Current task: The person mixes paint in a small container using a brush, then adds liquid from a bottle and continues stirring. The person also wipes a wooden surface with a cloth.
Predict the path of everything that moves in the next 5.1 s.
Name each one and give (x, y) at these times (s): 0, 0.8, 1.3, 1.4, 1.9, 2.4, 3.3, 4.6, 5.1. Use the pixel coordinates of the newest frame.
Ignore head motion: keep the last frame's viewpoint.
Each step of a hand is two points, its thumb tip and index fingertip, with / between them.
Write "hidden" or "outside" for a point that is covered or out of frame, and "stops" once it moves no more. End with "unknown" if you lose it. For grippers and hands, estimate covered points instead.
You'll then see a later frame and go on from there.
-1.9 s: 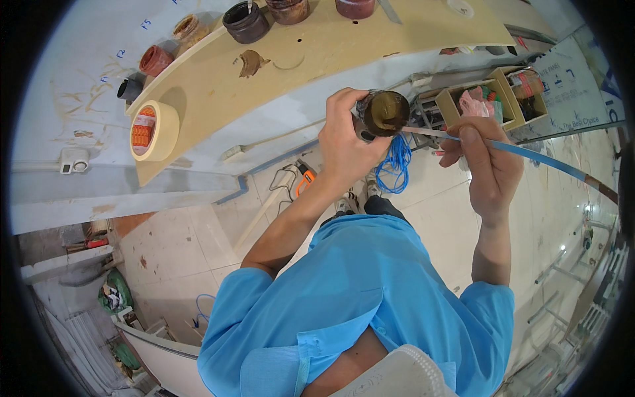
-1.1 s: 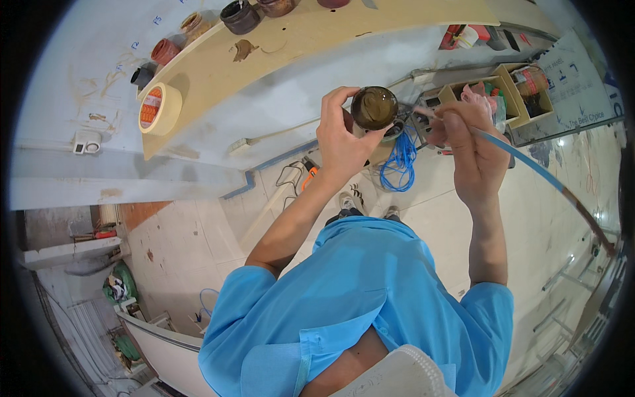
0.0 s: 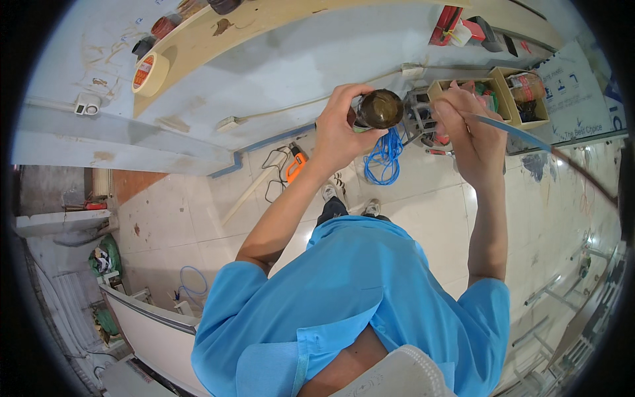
dark mixing cup of olive-brown paint: (379, 109) (375, 108) (376, 105) (376, 104) (369, 105) (372, 105) (350, 94) (324, 72) (314, 64)
long thin blue stirring strip: (516, 132) (505, 148) (501, 146) (494, 148) (491, 140) (491, 135) (491, 126) (450, 60) (423, 44)
left hand: (383, 131)/(373, 92) (380, 131)/(369, 91) (379, 126)/(370, 87) (378, 127)/(370, 87) (373, 127)/(363, 87) (375, 128)/(367, 88) (362, 114)/(338, 73) (344, 95)/(305, 65) (336, 85)/(298, 56)
right hand: (432, 110)/(431, 107) (430, 127)/(428, 120) (427, 123)/(427, 118) (427, 119)/(427, 113) (420, 115)/(418, 106) (417, 111)/(416, 104) (448, 104)/(436, 96) (407, 46)/(391, 42) (359, 43)/(349, 41)

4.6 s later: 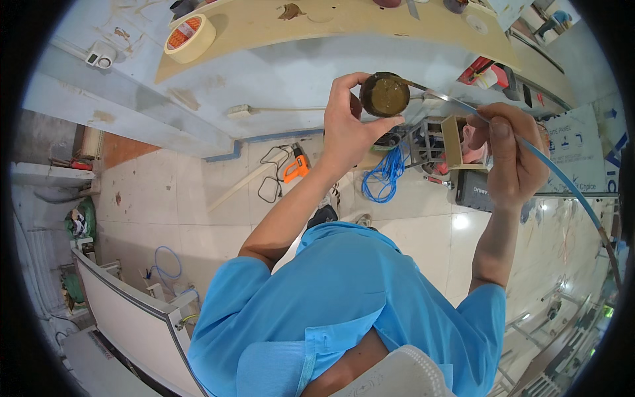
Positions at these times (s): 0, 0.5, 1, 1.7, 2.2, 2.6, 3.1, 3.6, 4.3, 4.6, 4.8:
dark mixing cup of olive-brown paint: (385, 95) (378, 83) (373, 85) (351, 9) (349, 2) stops
long thin blue stirring strip: (524, 143) (512, 124) (499, 100) (486, 30) (465, 12) (461, 16) (471, 9) (474, 0) (473, 2) outside outside
left hand: (394, 121)/(366, 81) (391, 110)/(361, 69) (382, 109)/(365, 68) (366, 36)/outside outside outside outside outside outside outside outside
right hand: (496, 117)/(483, 106) (457, 96)/(448, 90) (430, 84)/(425, 79) (485, 21)/(465, 16) (469, 6)/(452, 3) (457, 9)/(441, 6) (485, 6)/(464, 2) outside (494, 1)/outside outside outside

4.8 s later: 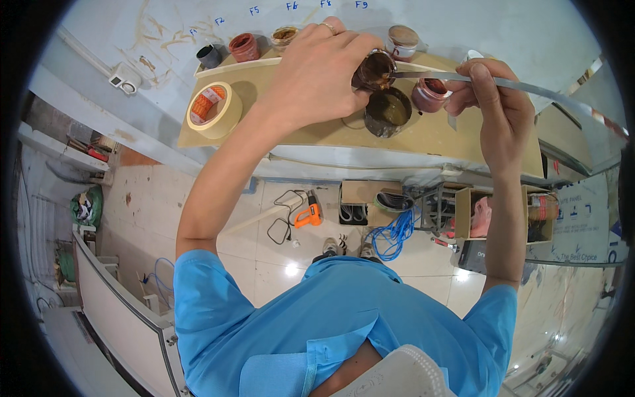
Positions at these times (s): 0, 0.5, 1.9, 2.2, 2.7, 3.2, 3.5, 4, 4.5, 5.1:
long thin blue stirring strip: (504, 83) (481, 87) (501, 124) (503, 117) (496, 128) (501, 122) (501, 105) (496, 94) (500, 104) (510, 114)
jar of brown pigment: (374, 70) (366, 63) (361, 61) (361, 62) (362, 64) (364, 65) (371, 67) (379, 67) (373, 59) (379, 54)
left hand: (359, 85)/(376, 49) (359, 81)/(368, 40) (351, 80)/(360, 39) (352, 80)/(362, 40) (353, 82)/(364, 42) (356, 85)/(366, 43) (358, 85)/(372, 46) (365, 84)/(380, 46) (364, 80)/(366, 37) (374, 69)/(372, 36)
right hand: (479, 71)/(461, 67) (492, 79)/(471, 77) (501, 117)/(485, 109) (522, 114)/(502, 108) (516, 125)/(495, 122) (528, 125)/(504, 119) (532, 111)/(507, 97) (489, 82)/(466, 78) (520, 104)/(497, 96) (480, 101)/(465, 98)

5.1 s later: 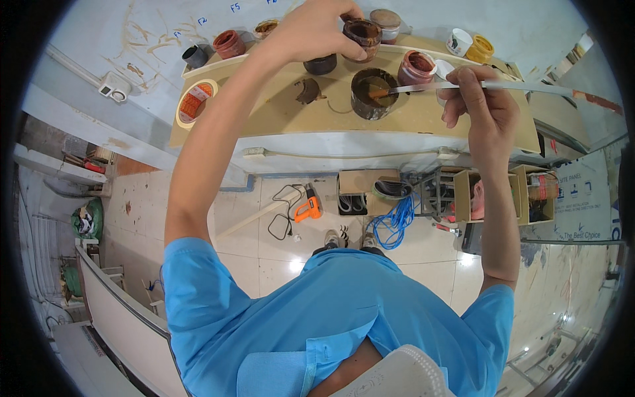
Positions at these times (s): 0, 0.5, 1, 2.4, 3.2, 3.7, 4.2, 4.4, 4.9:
dark mixing cup of olive-brown paint: (374, 93) (374, 93) (374, 93) (524, 347) (554, 345) (565, 345) (575, 331) (578, 323) (586, 311)
long thin blue stirring strip: (499, 85) (491, 56) (492, 66) (531, 386) (554, 379) (563, 369) (576, 354) (580, 345) (588, 332)
jar of brown pigment: (362, 39) (355, 50) (354, 48) hidden hidden hidden hidden hidden hidden
left hand: (357, 53)/(354, 22) (343, 60)/(348, 25) (372, 121)/(346, 68) (506, 345)/(529, 336) (542, 345)/(554, 342) (555, 344)/(564, 342) (567, 331)/(574, 328) (571, 324)/(577, 321) (580, 311)/(584, 308)
right hand: (467, 74)/(451, 73) (448, 54)/(432, 60) (439, 66)/(427, 74) (533, 384)/(530, 380) (556, 374)/(554, 372) (565, 359)/(565, 359) (577, 343)/(576, 342) (581, 334)/(580, 333) (589, 322)/(588, 320)

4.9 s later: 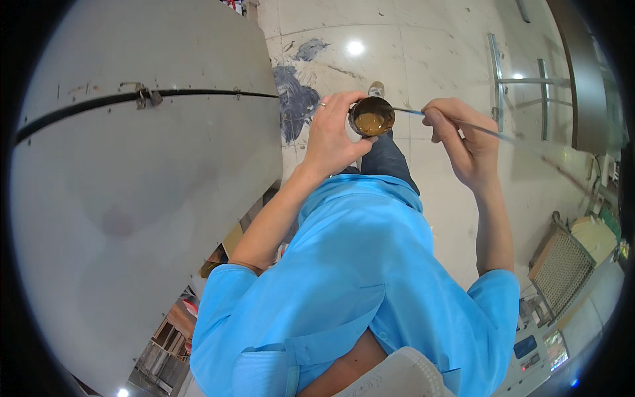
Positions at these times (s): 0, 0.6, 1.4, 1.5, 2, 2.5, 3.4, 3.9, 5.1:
dark mixing cup of olive-brown paint: (372, 117) outside outside outside outside outside outside stops
long thin blue stirring strip: (488, 132) outside outside outside hidden hidden outside outside outside
left hand: (369, 135)/(365, 98) (368, 21)/outside outside outside outside outside outside stops
right hand: (431, 119)/(422, 117) outside outside outside outside outside outside outside outside

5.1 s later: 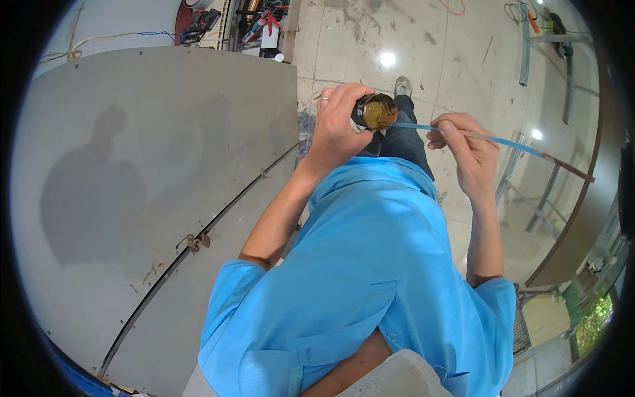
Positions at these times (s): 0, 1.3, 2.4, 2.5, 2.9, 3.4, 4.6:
long thin blue stirring strip: (486, 137) (479, 166) (469, 164) (471, 164) (470, 161) (471, 159) (488, 141)
left hand: (366, 125)/(372, 93) (373, 122)/(355, 94) (377, 126)/(358, 97) (378, 126)/(357, 95) (373, 127)/(356, 92) (373, 126)/(360, 97) (377, 130)/(367, 98)
right hand: (446, 122)/(434, 122) (456, 146)/(445, 139) (438, 145)/(430, 141) (437, 145)/(428, 140) (434, 139)/(424, 135) (429, 138)/(423, 135) (458, 125)/(447, 124)

